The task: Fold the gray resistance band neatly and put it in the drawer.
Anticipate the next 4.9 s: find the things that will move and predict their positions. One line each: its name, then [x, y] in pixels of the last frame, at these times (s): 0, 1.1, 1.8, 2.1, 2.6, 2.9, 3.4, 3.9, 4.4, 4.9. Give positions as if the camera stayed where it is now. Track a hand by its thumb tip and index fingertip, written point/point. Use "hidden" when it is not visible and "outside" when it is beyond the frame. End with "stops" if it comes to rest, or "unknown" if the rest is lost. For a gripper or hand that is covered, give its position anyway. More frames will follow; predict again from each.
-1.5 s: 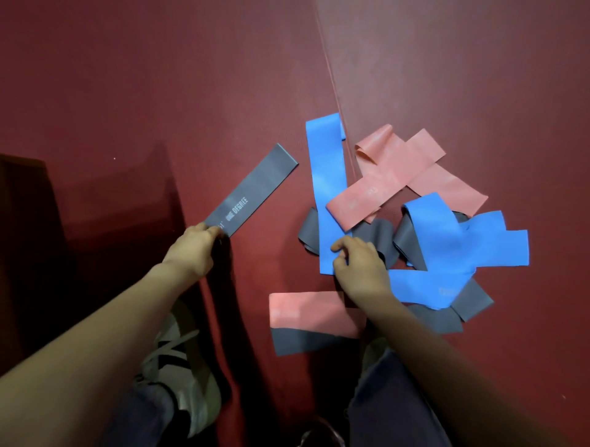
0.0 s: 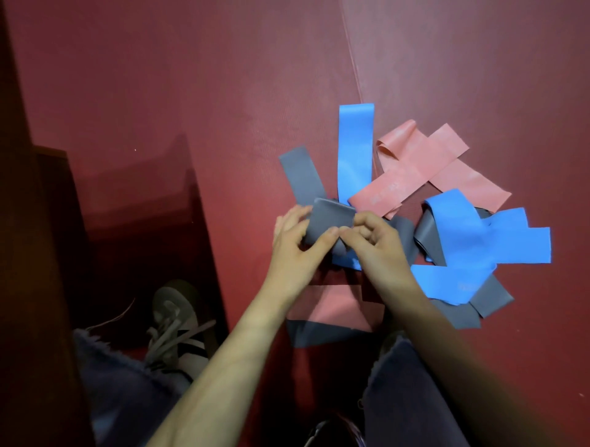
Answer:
gray resistance bands: [328, 221] [321, 226] [371, 273] [374, 266] [396, 248] [406, 252] [424, 221] [428, 227] [400, 236] [384, 214]
left hand: [340, 226]/[335, 227] [310, 225]/[316, 226] [356, 263]/[356, 256] [366, 237]/[376, 251] [395, 245]/[385, 228] [422, 255]/[412, 229] [428, 246]/[420, 218] [391, 242]/[401, 229] [388, 206]/[400, 206] [366, 172]/[379, 175]
right hand: [338, 229]/[353, 236] [351, 211]/[352, 209] [400, 274]/[391, 257] [396, 269]/[383, 261] [419, 217]/[413, 212] [418, 202]/[416, 236] [442, 177]/[446, 174] [444, 195]/[460, 167] [401, 208]/[421, 185] [395, 228]/[407, 217]

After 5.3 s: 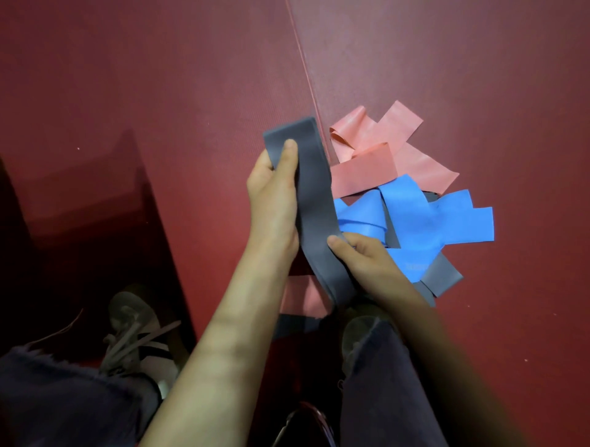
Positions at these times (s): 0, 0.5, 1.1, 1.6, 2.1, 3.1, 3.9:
gray resistance bands: [313, 207] [323, 214] [333, 218] [322, 224] [325, 225] [338, 204] [334, 229]
blue resistance bands: [415, 221] [404, 211] [389, 205] [409, 208] [392, 208] [424, 215] [424, 215]
left hand: [294, 142]/[307, 145] [306, 169]/[320, 168] [315, 173]/[330, 173] [305, 184]/[318, 182] [311, 182]/[325, 180] [325, 195]/[333, 189] [303, 192]/[321, 192]
right hand: [324, 236]/[337, 263] [398, 232]/[381, 224] [378, 215]/[378, 209] [374, 239]/[358, 224] [410, 186]/[410, 183] [357, 174]/[386, 184] [355, 253]/[356, 254]

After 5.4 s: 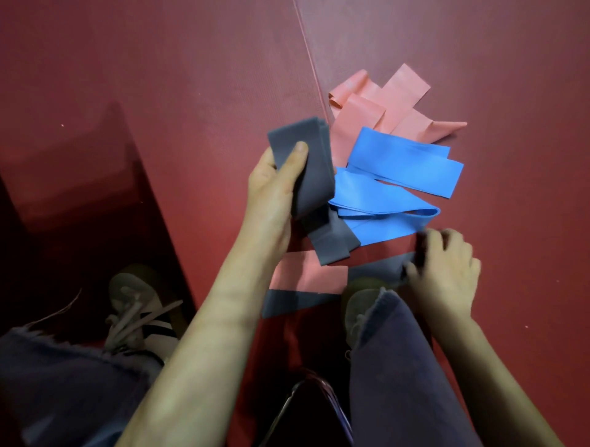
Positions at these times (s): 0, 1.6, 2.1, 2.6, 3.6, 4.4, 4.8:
gray resistance bands: [313, 184] [330, 213] [337, 213] [343, 208] hidden hidden hidden
right hand: [409, 264]/[423, 237] [331, 178]/[325, 152] [337, 157]/[327, 147] [354, 142]/[356, 117] unknown

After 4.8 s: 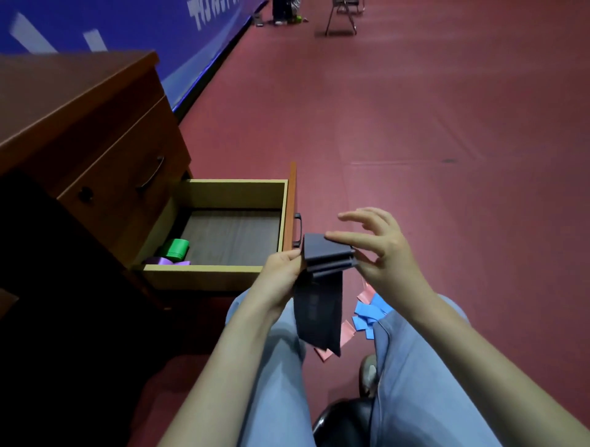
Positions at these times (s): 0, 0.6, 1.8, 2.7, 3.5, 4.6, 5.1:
gray resistance bands: [323, 281] [318, 286] [332, 300] [317, 296] [324, 293] [274, 269] [212, 228]
left hand: [323, 252]/[332, 256] [314, 261]/[315, 246] [321, 272]/[334, 276] [307, 253]/[315, 251] [301, 278]/[323, 291] [262, 259]/[268, 248] [200, 219]/[203, 218]
right hand: [349, 245]/[325, 232] [350, 266]/[332, 227] [334, 291]/[326, 257] [327, 269]/[301, 271] [319, 288]/[327, 259] [275, 267]/[277, 244] [211, 221]/[224, 209]

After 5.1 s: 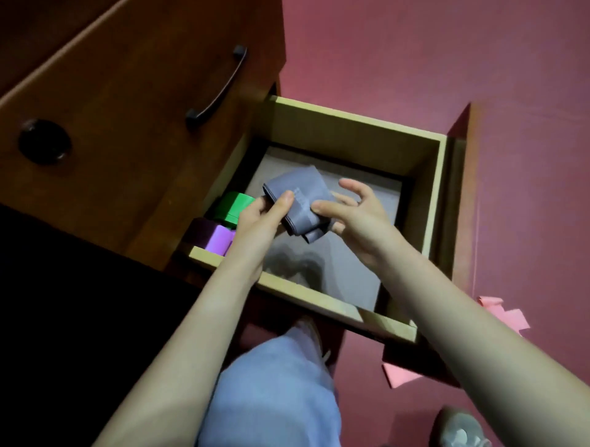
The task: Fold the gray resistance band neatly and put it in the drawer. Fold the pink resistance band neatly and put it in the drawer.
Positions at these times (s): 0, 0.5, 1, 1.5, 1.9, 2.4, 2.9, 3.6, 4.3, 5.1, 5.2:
gray resistance bands: [301, 201] [259, 169] [248, 183] stops
pink resistance bands: [505, 316] [505, 316] [505, 316] [505, 316] [505, 316] [505, 316] [505, 316] [455, 346] [461, 323] [466, 315] [475, 321]
right hand: [309, 203]/[331, 179] [261, 162]/[265, 152] [252, 176]/[252, 168] [289, 196]/[286, 184] [484, 213]/[452, 200] [586, 382]/[557, 356] [467, 365]/[462, 359] [455, 338]/[462, 336] [467, 330]/[478, 314] [499, 329]/[494, 330] [497, 338]/[496, 340]

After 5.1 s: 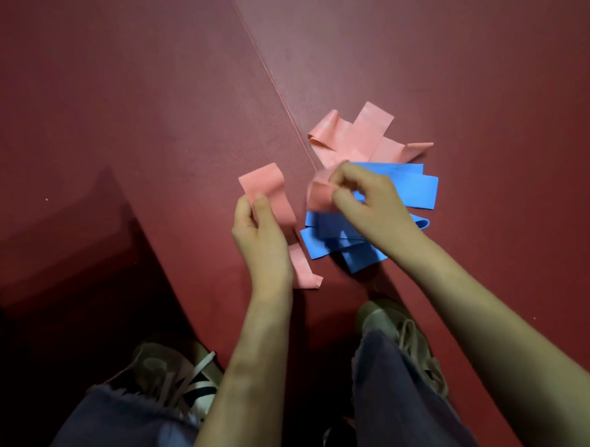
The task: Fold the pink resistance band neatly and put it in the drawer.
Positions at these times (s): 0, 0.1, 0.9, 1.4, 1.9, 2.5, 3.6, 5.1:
pink resistance bands: [279, 212] [287, 220] [327, 218] [323, 214] [303, 201] [336, 198] [275, 88] hidden
left hand: [256, 194]/[265, 214] [256, 187]/[263, 207] [314, 185]/[332, 182] [316, 188]/[332, 188] [288, 177]/[302, 177] [339, 183]/[341, 166] unknown
right hand: [334, 193]/[331, 201] [329, 226]/[329, 234] [323, 160]/[316, 158] [415, 155]/[407, 143] [340, 229]/[340, 241] [315, 158]/[311, 154] unknown

